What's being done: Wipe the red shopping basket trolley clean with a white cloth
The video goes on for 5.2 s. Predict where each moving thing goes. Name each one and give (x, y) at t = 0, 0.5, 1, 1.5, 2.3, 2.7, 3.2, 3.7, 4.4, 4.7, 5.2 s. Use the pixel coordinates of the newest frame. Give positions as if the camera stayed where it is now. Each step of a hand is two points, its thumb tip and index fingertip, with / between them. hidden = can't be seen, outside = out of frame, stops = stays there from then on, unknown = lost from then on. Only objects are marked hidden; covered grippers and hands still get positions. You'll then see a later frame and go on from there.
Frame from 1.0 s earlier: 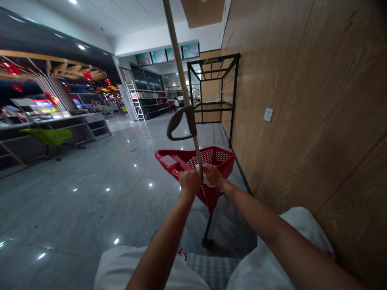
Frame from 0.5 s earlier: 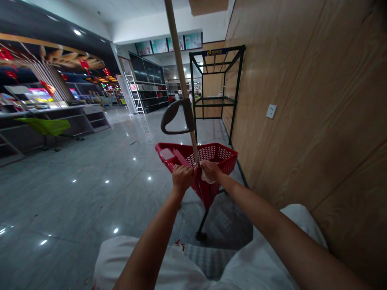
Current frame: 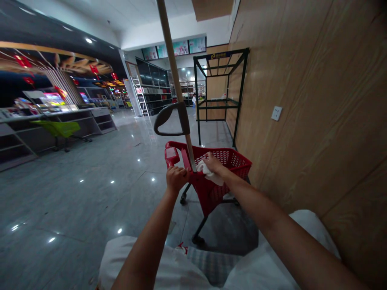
white cloth: (209, 172) (208, 176) (211, 177) (214, 179) (221, 186) (212, 184) (201, 182) (215, 189) (202, 185) (224, 188) (206, 184)
left hand: (188, 168)/(185, 177) (188, 168)/(186, 176) (185, 167)/(184, 171) (203, 170)/(200, 173) (197, 172)/(196, 177) (198, 171)/(195, 176) (198, 173)/(197, 179) stops
right hand: (202, 159)/(203, 159) (204, 175)/(199, 170) unknown

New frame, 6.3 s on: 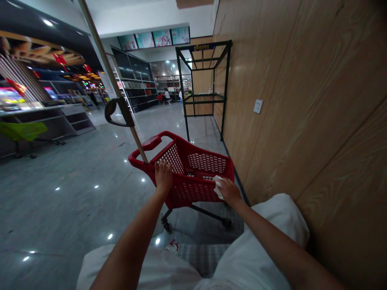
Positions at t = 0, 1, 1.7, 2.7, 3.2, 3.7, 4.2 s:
white cloth: (218, 187) (218, 195) (217, 181) (216, 179) (219, 179) (219, 179) (211, 189)
left hand: (172, 169)/(176, 168) (204, 190)/(200, 193) (197, 183)/(195, 177) (204, 191)/(201, 180) (206, 192)/(202, 180) (203, 190)/(201, 179) (205, 194)/(200, 180)
right hand: (218, 185)/(215, 180) (219, 198)/(214, 192) (218, 186)/(213, 180) (218, 187)/(212, 180) (221, 186)/(213, 179) (220, 187)/(212, 179) (212, 189)/(207, 180)

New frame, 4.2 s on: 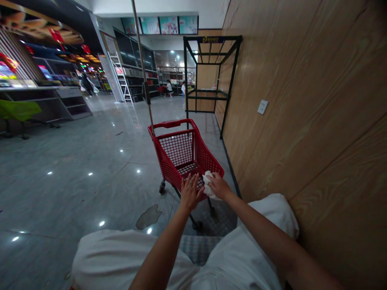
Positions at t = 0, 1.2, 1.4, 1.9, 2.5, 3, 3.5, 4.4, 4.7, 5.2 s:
white cloth: (209, 184) (205, 189) (216, 182) (216, 180) (214, 186) (208, 186) (206, 189) (205, 185) (217, 183) (210, 187)
left hand: (203, 188)/(199, 175) (198, 188)/(200, 183) (200, 188)/(200, 180) (194, 185)/(193, 173) stops
right hand: (209, 184)/(205, 175) (207, 196)/(199, 183) (215, 188)/(210, 179) (213, 186)/(209, 180) (210, 186)/(209, 180) (207, 189)/(205, 182) (205, 189)/(201, 181) (205, 192)/(201, 183) (215, 186)/(212, 179) (211, 188)/(205, 182)

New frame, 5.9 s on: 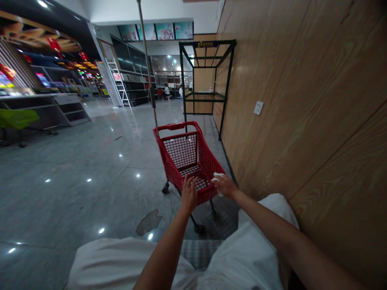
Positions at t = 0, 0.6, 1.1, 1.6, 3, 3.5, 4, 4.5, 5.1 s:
red shopping basket trolley: (189, 163) (189, 162) (191, 163) (191, 163) (201, 159) (200, 162) (202, 164) (208, 166) (210, 165)
white cloth: (218, 182) (208, 192) (215, 193) (219, 189) (207, 173) (197, 182) (199, 181) (203, 184) (211, 178)
left hand: (193, 190)/(197, 177) (195, 191)/(197, 178) (192, 194)/(197, 179) (192, 192)/(198, 180) (201, 189)/(197, 177) (187, 190)/(185, 190) (183, 182)/(182, 185) (183, 185)/(182, 186) (181, 182)/(181, 183)
right hand: (214, 185)/(210, 182) (206, 183)/(205, 182) (211, 192)/(209, 188) (216, 188)/(215, 186) (209, 174)/(203, 172) (195, 183)/(192, 181) (190, 174)/(191, 170) (198, 185)/(197, 179) (207, 176)/(207, 174)

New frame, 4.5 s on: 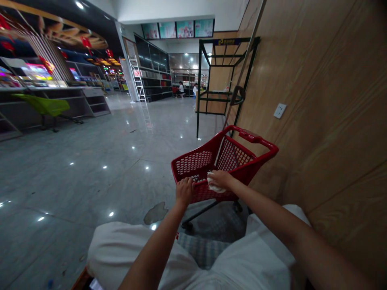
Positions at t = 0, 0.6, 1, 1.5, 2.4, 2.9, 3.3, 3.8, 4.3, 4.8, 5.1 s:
red shopping basket trolley: (220, 166) (222, 165) (222, 165) (223, 165) (230, 166) (228, 167) (224, 167) (216, 165) (208, 163) (204, 164) (202, 165)
white cloth: (214, 184) (222, 178) (211, 181) (199, 182) (206, 185) (238, 174) (225, 179) (255, 162) (231, 168) (245, 158) (236, 151)
left hand: (194, 182)/(193, 183) (192, 179)/(191, 180) (190, 180)/(188, 182) (191, 179)/(190, 181) (194, 180)/(193, 181) (196, 179)/(195, 181) (192, 180)/(191, 182) (187, 167)/(184, 162) (219, 164)/(217, 153) (246, 165)/(238, 159) (238, 168)/(234, 167)
right hand: (209, 184)/(208, 178) (218, 176)/(219, 174) (208, 179)/(207, 175) (197, 180)/(197, 176) (204, 181)/(201, 177) (235, 174)/(233, 169) (221, 178)/(218, 173) (255, 162)/(248, 158) (239, 175)/(224, 173) (246, 161)/(237, 156) (240, 157)/(229, 152)

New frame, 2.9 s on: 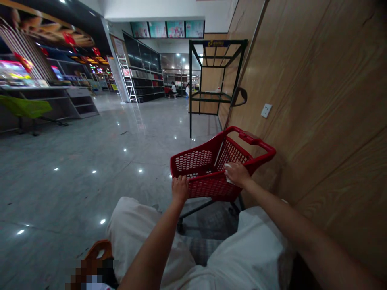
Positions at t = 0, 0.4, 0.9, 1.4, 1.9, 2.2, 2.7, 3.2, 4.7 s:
red shopping basket trolley: (218, 166) (215, 167) (207, 165) (198, 163) (194, 164) (193, 165) (189, 163) (188, 161) (171, 162)
white cloth: (229, 173) (216, 178) (244, 161) (220, 167) (233, 157) (226, 150) (218, 149) (225, 145) (205, 157)
left hand: (188, 179)/(187, 182) (183, 181)/(182, 183) (178, 168)/(176, 163) (209, 163)/(207, 153) (234, 163)/(227, 158) (227, 166)/(223, 166) (217, 169)/(218, 168) (199, 166)/(202, 166) (201, 166)/(196, 168)
right hand: (225, 173)/(224, 168) (212, 177)/(209, 173) (244, 161)/(237, 157) (228, 174)/(214, 172) (235, 160)/(226, 155) (229, 156)/(218, 151) (225, 154)/(213, 151) (227, 150)/(217, 144) (203, 145)/(201, 144)

